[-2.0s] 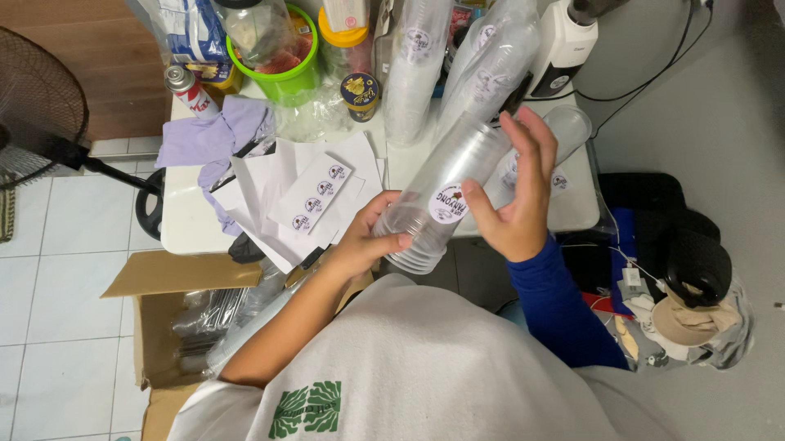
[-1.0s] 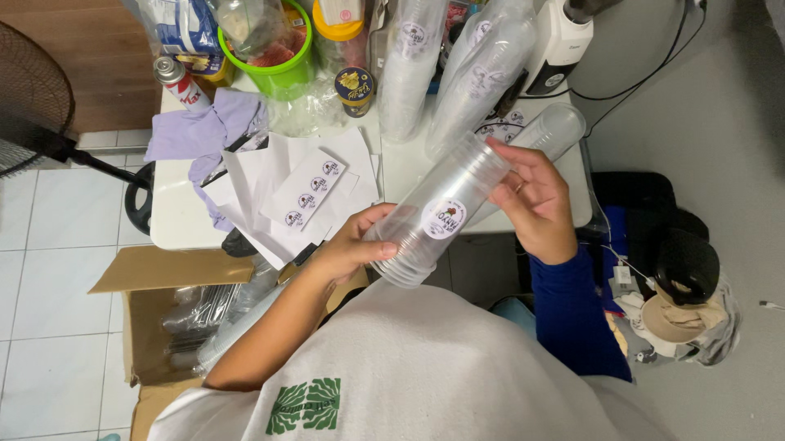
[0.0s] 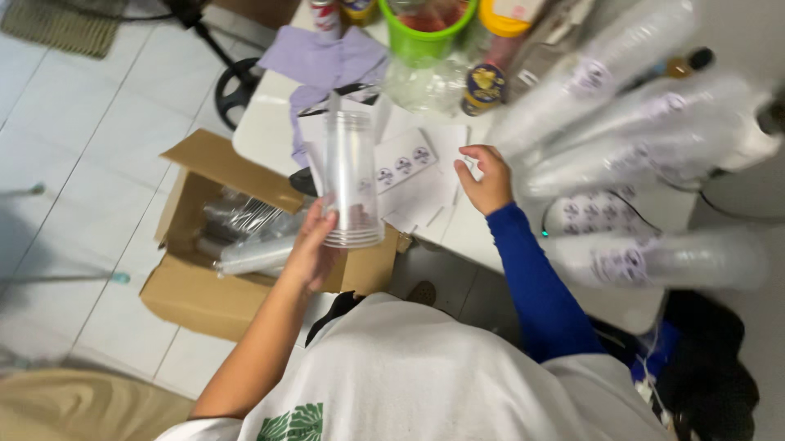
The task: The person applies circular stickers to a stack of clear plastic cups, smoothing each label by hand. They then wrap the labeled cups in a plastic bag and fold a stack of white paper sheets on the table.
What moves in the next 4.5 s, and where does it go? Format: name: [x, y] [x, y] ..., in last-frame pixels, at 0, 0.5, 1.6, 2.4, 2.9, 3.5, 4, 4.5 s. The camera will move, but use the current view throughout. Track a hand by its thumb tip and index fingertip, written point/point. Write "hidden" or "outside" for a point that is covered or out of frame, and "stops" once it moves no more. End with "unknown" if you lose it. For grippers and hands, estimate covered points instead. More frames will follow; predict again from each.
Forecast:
stack of clear plastic cups: [351, 179] [302, 181] [449, 150] [478, 153] [531, 194] [523, 176] [509, 158] [547, 180]
white sticker sheet: [399, 169] [384, 178] [539, 240] [550, 249] [527, 261] [538, 275] [534, 271] [552, 292]
round logo sticker: hidden hidden [558, 229] [590, 239] [580, 230] [554, 224] [573, 291] [588, 217]
left hand: [331, 215]/[338, 195] [279, 217]/[292, 200] [404, 187]/[446, 170] [432, 212]/[484, 160] [478, 241]/[515, 200] [474, 203]/[525, 206] [471, 188]/[495, 187] [507, 216]/[523, 206]
right hand: [457, 164]/[463, 152] [405, 154]/[415, 152] [615, 235]/[622, 225] [634, 260]/[639, 233] [562, 220]/[574, 203] [559, 222]/[563, 217] [593, 292]/[600, 285] [613, 218]/[625, 205]

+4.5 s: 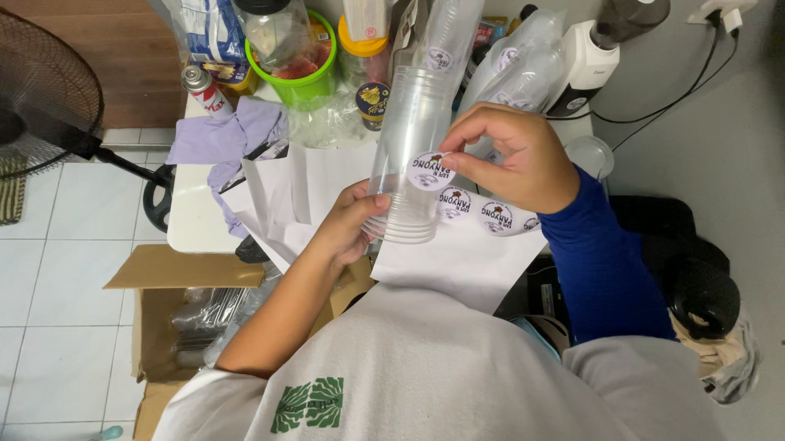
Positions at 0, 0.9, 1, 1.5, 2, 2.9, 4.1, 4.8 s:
stack of clear plastic cups: [410, 156] [411, 157] [411, 156] [416, 164] [430, 166] [436, 173] [411, 166] [399, 164]
clear plastic cup: hidden hidden hidden [418, 154] [433, 156] [670, 92] hidden hidden
white sticker sheet: [456, 249] [453, 249] [453, 248] [452, 249] [451, 253] [447, 238] [422, 247] [416, 244]
round logo sticker: [429, 170] [422, 170] [424, 167] [423, 179] [443, 182] [600, 136] hidden hidden
left hand: [387, 199]/[406, 186] [386, 200]/[408, 185] [388, 201]/[409, 185] [390, 215]/[408, 186] [410, 222]/[416, 183] [387, 223]/[395, 178] [339, 220]/[384, 179] [339, 213]/[373, 171]
right hand: [449, 163]/[449, 149] [439, 163]/[441, 148] [435, 161]/[439, 140] [440, 185]/[464, 66] [437, 175]/[475, 84] [617, 114]/[735, 86] [447, 193]/[445, 176] [447, 191]/[449, 170]

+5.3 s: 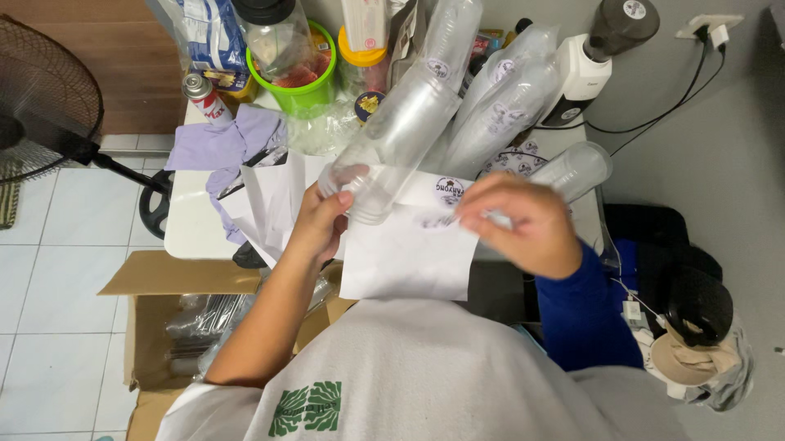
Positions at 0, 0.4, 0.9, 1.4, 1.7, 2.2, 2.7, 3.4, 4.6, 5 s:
stack of clear plastic cups: [392, 141] [416, 148] [419, 148] [420, 150] [430, 155] [433, 164] [434, 165] [435, 169] [390, 156] [394, 169]
clear plastic cup: hidden hidden hidden hidden hidden hidden [439, 159] [440, 162] [565, 163] hidden
white sticker sheet: [410, 241] [423, 247] [423, 246] [425, 247] [432, 246] [424, 244] [423, 249] [425, 252] [412, 248] [412, 255]
round logo sticker: [438, 222] [430, 162] [428, 162] [430, 163] [432, 172] [442, 185] [440, 189] [440, 188] [542, 178] hidden
left hand: [348, 195]/[362, 171] [377, 192]/[383, 185] [380, 191]/[386, 189] [387, 200]/[391, 183] [389, 213]/[397, 181] [404, 227]/[393, 177] [395, 228]/[395, 182] [394, 229]/[404, 194] [349, 216]/[366, 183] [339, 242]/[368, 185]
right hand: [463, 226]/[461, 217] [450, 159]/[449, 148] [446, 157]/[447, 147] [446, 157]/[452, 146] [446, 167]/[524, 78] [454, 166]/[498, 97] [446, 192]/[506, 98] [451, 197]/[506, 109] [559, 167]/[625, 113] [461, 222]/[460, 205]

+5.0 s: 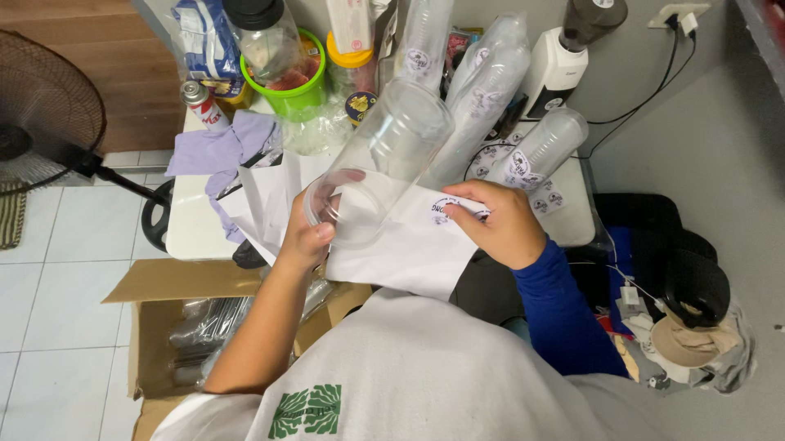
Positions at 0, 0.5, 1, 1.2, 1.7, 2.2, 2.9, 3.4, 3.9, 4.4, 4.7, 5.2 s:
stack of clear plastic cups: [380, 159] [365, 145] [370, 151] [360, 145] [398, 158] [401, 158] [403, 159] [401, 157] [400, 158] [402, 155] [404, 160] [410, 164]
round logo sticker: [445, 211] [437, 204] [439, 198] [431, 199] [421, 179] [414, 177] [412, 174] [411, 172] [409, 172] [408, 167] [407, 176] [421, 183]
left hand: [329, 229]/[357, 177] [320, 211]/[345, 176] [333, 220]/[345, 178] [326, 213]/[341, 179] [366, 206]/[367, 188] [369, 203]/[372, 189] [373, 204]/[374, 188] [367, 201]/[372, 187] [368, 202]/[373, 187] [374, 207]/[374, 186] [369, 210]/[381, 188] [389, 225]/[370, 182]
right hand: [448, 208]/[446, 192] [446, 207]/[444, 196] [443, 195]/[441, 178] [441, 188]/[441, 183] [441, 176]/[441, 163] [431, 169]/[431, 160] [427, 164]/[435, 158] [427, 168]/[433, 162] [424, 167]/[430, 160] [421, 160]/[433, 145] [415, 178]/[469, 86] [406, 197]/[471, 100]

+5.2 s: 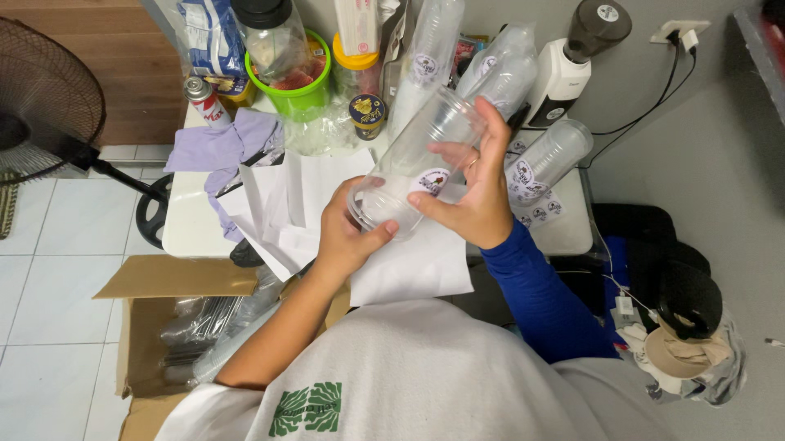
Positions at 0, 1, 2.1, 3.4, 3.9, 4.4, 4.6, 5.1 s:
stack of clear plastic cups: [418, 165] [451, 178] [351, 151] [352, 140] [303, 140] [414, 184] [426, 193] [429, 193]
white sticker sheet: [411, 254] [411, 257] [401, 222] [388, 236] [349, 199] [332, 191] stops
round logo sticker: [429, 184] [464, 201] hidden hidden hidden hidden hidden hidden
round logo sticker: hidden [500, 231] [482, 209] [453, 228] [493, 201] [449, 196] [438, 201] [438, 199]
left hand: [395, 225]/[378, 182] [417, 246]/[412, 188] [321, 230]/[336, 169] [323, 205]/[333, 178] [301, 177]/[298, 182] [365, 204]/[375, 216] [383, 216]/[390, 222] [385, 218]/[391, 224]
right hand: [413, 197]/[483, 103] [521, 153]/[532, 118] [496, 205]/[496, 183] [467, 224]/[464, 213] [484, 209]/[486, 201] [466, 197]/[469, 182] [455, 199]/[457, 184] [452, 198]/[455, 183]

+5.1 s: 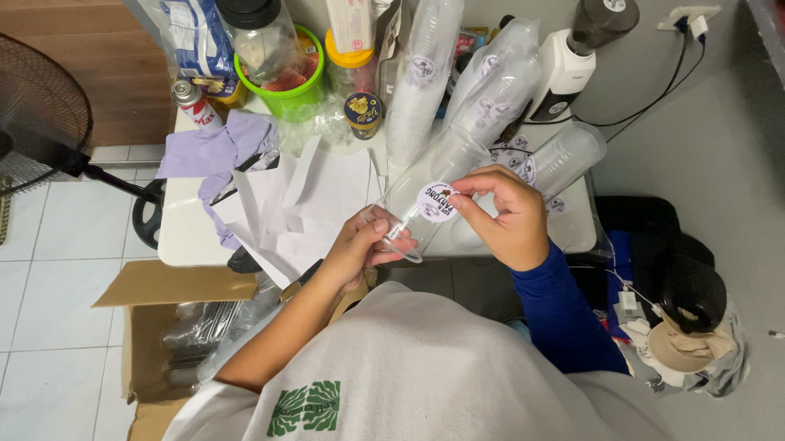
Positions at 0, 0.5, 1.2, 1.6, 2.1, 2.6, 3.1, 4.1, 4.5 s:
stack of clear plastic cups: [429, 192] [431, 195] [428, 199] [441, 200] [460, 215] [585, 130] hidden hidden hidden
round logo sticker: [438, 201] [436, 201] [443, 211] [450, 216] [463, 225] [561, 148] hidden hidden hidden
clear plastic bag: [312, 127] [312, 127] [312, 127] [312, 127] [312, 127] [312, 127] [312, 127] [289, 98] [320, 152]
left hand: [385, 220]/[391, 225] [388, 222]/[394, 226] [398, 240]/[393, 223] [408, 245]/[399, 219] [413, 242]/[429, 226] [455, 247]/[452, 220] [445, 251]/[434, 243] [275, 91]/[260, 89] [305, 159]/[292, 137]
right hand: [453, 199]/[456, 184] [452, 198]/[457, 185] [444, 210]/[481, 143] [453, 207]/[495, 144] [478, 226]/[535, 155] [577, 166]/[653, 105] [521, 211]/[598, 166] [475, 266]/[476, 250] [383, 190]/[401, 133]

